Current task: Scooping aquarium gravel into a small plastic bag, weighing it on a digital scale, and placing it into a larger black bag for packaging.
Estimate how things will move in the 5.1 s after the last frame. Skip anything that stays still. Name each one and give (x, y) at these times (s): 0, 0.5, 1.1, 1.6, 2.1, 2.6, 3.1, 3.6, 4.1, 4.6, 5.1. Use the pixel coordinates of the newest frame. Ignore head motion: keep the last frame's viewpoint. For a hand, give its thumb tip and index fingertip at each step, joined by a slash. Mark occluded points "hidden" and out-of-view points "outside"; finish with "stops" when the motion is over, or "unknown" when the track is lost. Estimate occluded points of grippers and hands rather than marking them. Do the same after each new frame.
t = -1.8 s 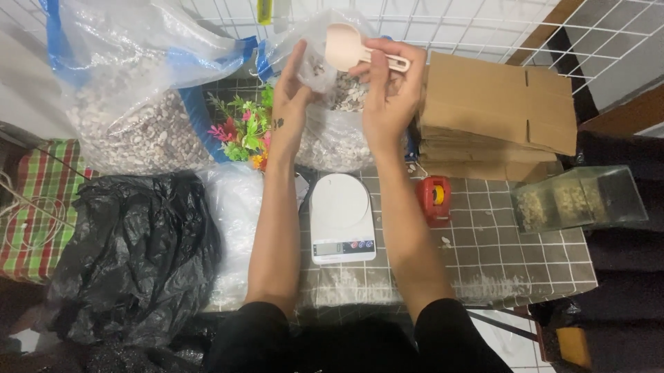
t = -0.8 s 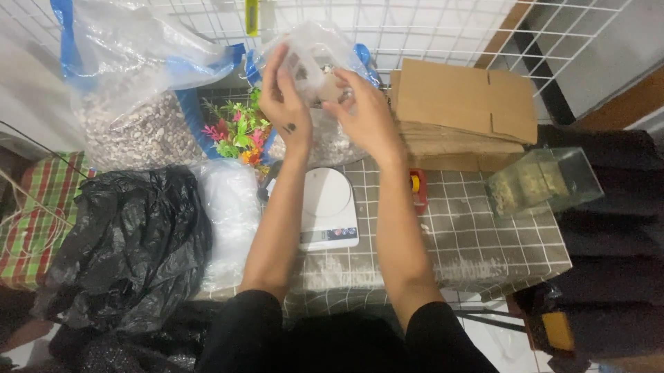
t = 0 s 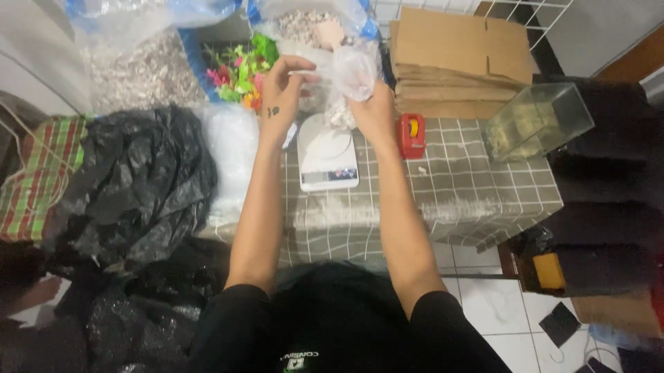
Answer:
pale pink plastic scoop: (332, 36) (332, 36) (332, 36) (335, 43) (351, 46) (372, 87) (342, 98) (346, 96) (348, 90) (358, 100) (361, 95)
small clear plastic bag of gravel: (347, 88) (322, 131) (317, 137) (317, 137) (323, 132) (328, 139) (325, 138) (330, 132) (332, 126) stops
left hand: (299, 78)/(310, 68) (293, 135)/(304, 119) (286, 126)/(291, 111) (297, 113)/(300, 92) (320, 108)/(326, 97) (320, 104)/(333, 108) (316, 107)/(332, 97) (336, 153)/(322, 104) (334, 142)/(319, 100) (333, 146)/(335, 107) (335, 107)/(324, 109)
right hand: (346, 88)/(348, 89) (312, 127)/(326, 102) (366, 105)/(361, 106) (349, 74)/(343, 64) (364, 59)/(358, 55) (395, 80)/(394, 73) (348, 96)/(346, 89) (351, 80)/(342, 74) (358, 70)/(350, 71) (378, 86)/(378, 76) (390, 76)/(394, 67)

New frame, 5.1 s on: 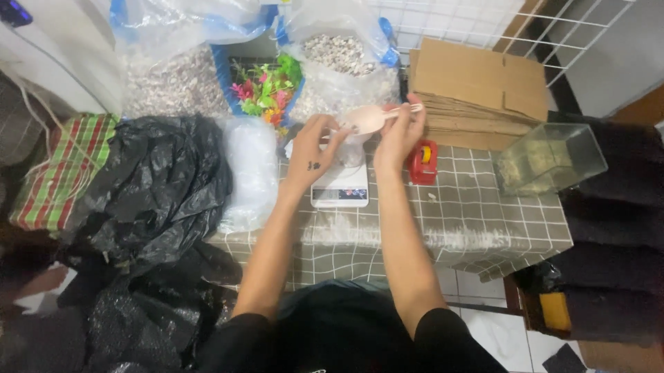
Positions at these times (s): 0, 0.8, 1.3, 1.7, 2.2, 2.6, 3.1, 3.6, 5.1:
pale pink plastic scoop: (377, 117) (375, 46) (354, 116) (356, 125) (342, 129) (345, 121) (357, 122) (371, 117) (367, 108)
small clear plastic bag of gravel: (351, 148) (335, 136) (340, 142) (340, 141) (338, 140) (338, 138) (344, 136) (342, 143) (337, 137)
left hand: (351, 130)/(340, 131) (323, 121)/(336, 120) (325, 114)/(335, 105) (320, 145)/(326, 121) (343, 157)/(319, 112) (345, 156)/(320, 106) (344, 155)/(343, 112) (341, 122)/(343, 119) (335, 104)/(333, 113)
right hand: (406, 103)/(411, 95) (377, 60)/(374, 50) (373, 102)/(369, 96) (372, 111)/(367, 111) (355, 117)/(350, 117) (354, 100)/(349, 105) (376, 98)/(371, 97) (400, 102)/(399, 98) (397, 92)/(390, 89)

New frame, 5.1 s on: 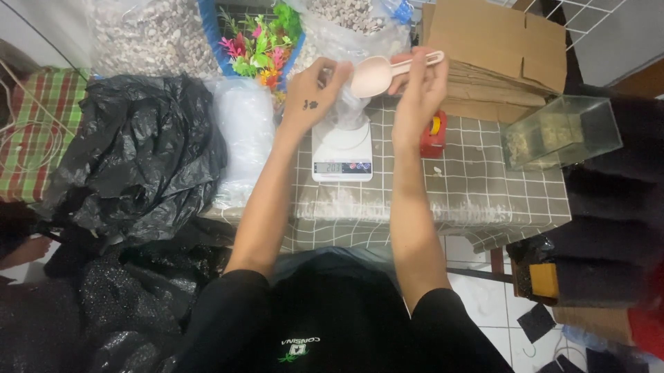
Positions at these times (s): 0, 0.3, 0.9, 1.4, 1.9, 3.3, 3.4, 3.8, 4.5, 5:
pale pink plastic scoop: (386, 73) (372, 87) (377, 101) (376, 90) (401, 85) (375, 97) (377, 99) (373, 97) (382, 97) (409, 85)
small clear plastic bag of gravel: (350, 106) (354, 105) (360, 121) (347, 110) (358, 108) (353, 114) (359, 114) (353, 116) (361, 113) (353, 110)
left hand: (348, 66)/(343, 76) (339, 80)/(346, 84) (357, 147)/(358, 108) (338, 138)/(339, 89) (350, 81)/(353, 81) (348, 87)/(348, 81) (356, 92)/(353, 83) (331, 127)/(337, 104) (339, 118)/(361, 91) (324, 94)/(338, 82)
right hand: (420, 56)/(412, 52) (378, 70)/(373, 69) (392, 75)/(392, 81) (401, 72)/(393, 72) (438, 76)/(429, 77) (395, 78)/(393, 71) (395, 79)/(393, 71) (392, 77)/(386, 75) (415, 83)/(411, 83) (446, 79)/(440, 83)

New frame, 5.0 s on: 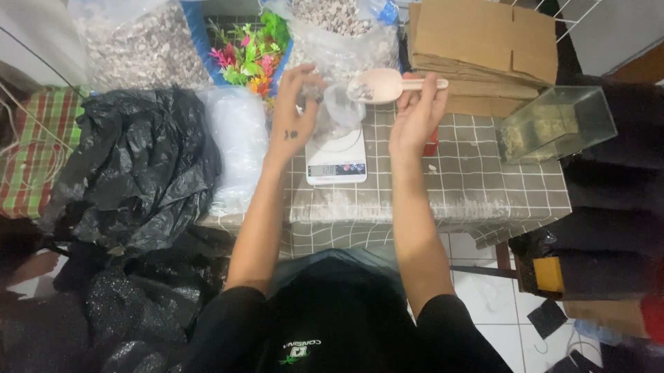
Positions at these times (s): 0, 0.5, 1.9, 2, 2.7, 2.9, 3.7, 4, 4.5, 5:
pale pink plastic scoop: (394, 85) (406, 55) (359, 107) (357, 104) (357, 104) (363, 99) (371, 97) (387, 92) (359, 22) (400, 69)
small clear plastic bag of gravel: (340, 110) (340, 110) (334, 122) (335, 120) (339, 121) (339, 117) (342, 122) (341, 123) (335, 117) (335, 117)
left hand: (310, 98)/(323, 86) (262, 74)/(262, 56) (312, 88)/(322, 90) (312, 94)/(319, 92) (331, 143)/(328, 89) (332, 142)/(328, 93) (355, 137)/(354, 98) (334, 101)/(329, 104) (298, 88)/(305, 83) (307, 87)/(315, 84)
right hand: (431, 77)/(426, 81) (449, 56)/(443, 60) (377, 90)/(375, 81) (373, 83)/(370, 75) (373, 81)/(364, 80) (392, 77)/(381, 77) (408, 79)/(400, 79) (429, 80)/(422, 79) (360, 38)/(353, 23) (431, 74)/(428, 64)

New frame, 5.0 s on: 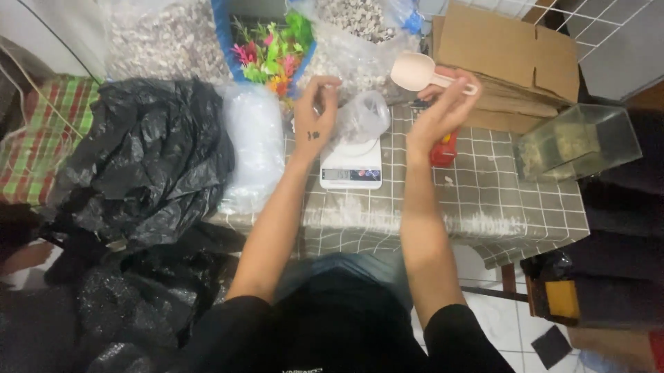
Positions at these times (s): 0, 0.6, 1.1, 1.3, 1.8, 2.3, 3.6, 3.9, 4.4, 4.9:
pale pink plastic scoop: (427, 76) (410, 104) (405, 110) (394, 112) (381, 112) (380, 112) (404, 36) (422, 85) (421, 108) (385, 111)
left hand: (333, 86)/(341, 85) (333, 90)/(343, 89) (338, 95)/(341, 90) (338, 99)/(341, 91) (343, 134)/(355, 100) (345, 135)/(353, 104) (315, 100)/(332, 75) (316, 93)/(326, 66) (341, 101)/(352, 93) (340, 109)/(350, 100)
right hand: (461, 82)/(457, 72) (461, 92)/(450, 81) (450, 91)/(435, 81) (424, 93)/(415, 84) (410, 97)/(397, 95) (406, 92)/(394, 99) (404, 48)/(400, 27) (470, 93)/(453, 76) (471, 90)/(452, 72) (415, 88)/(396, 82)

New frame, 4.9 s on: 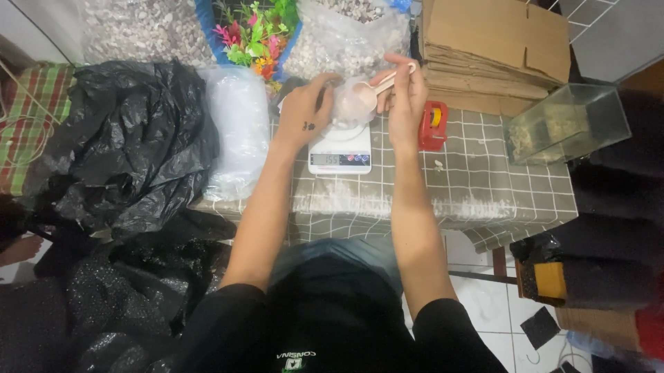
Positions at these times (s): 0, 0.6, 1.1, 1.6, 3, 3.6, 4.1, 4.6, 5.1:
pale pink plastic scoop: (373, 90) (374, 92) (374, 92) (376, 91) (415, 63) (414, 70) (413, 88) (374, 98) (374, 50)
left hand: (328, 90)/(339, 80) (322, 91)/(333, 83) (321, 94)/(337, 83) (321, 89)/(335, 81) (301, 82)/(314, 63) (306, 77)/(304, 48) (310, 78)/(317, 60) (348, 104)/(355, 94) (351, 101)/(346, 55)
right hand: (404, 66)/(385, 60) (413, 69)/(399, 63) (409, 72)/(396, 64) (416, 69)/(400, 66) (453, 59)/(452, 52) (458, 65)/(455, 51) (456, 86)/(452, 76) (416, 71)/(407, 61) (343, 86)/(380, 52)

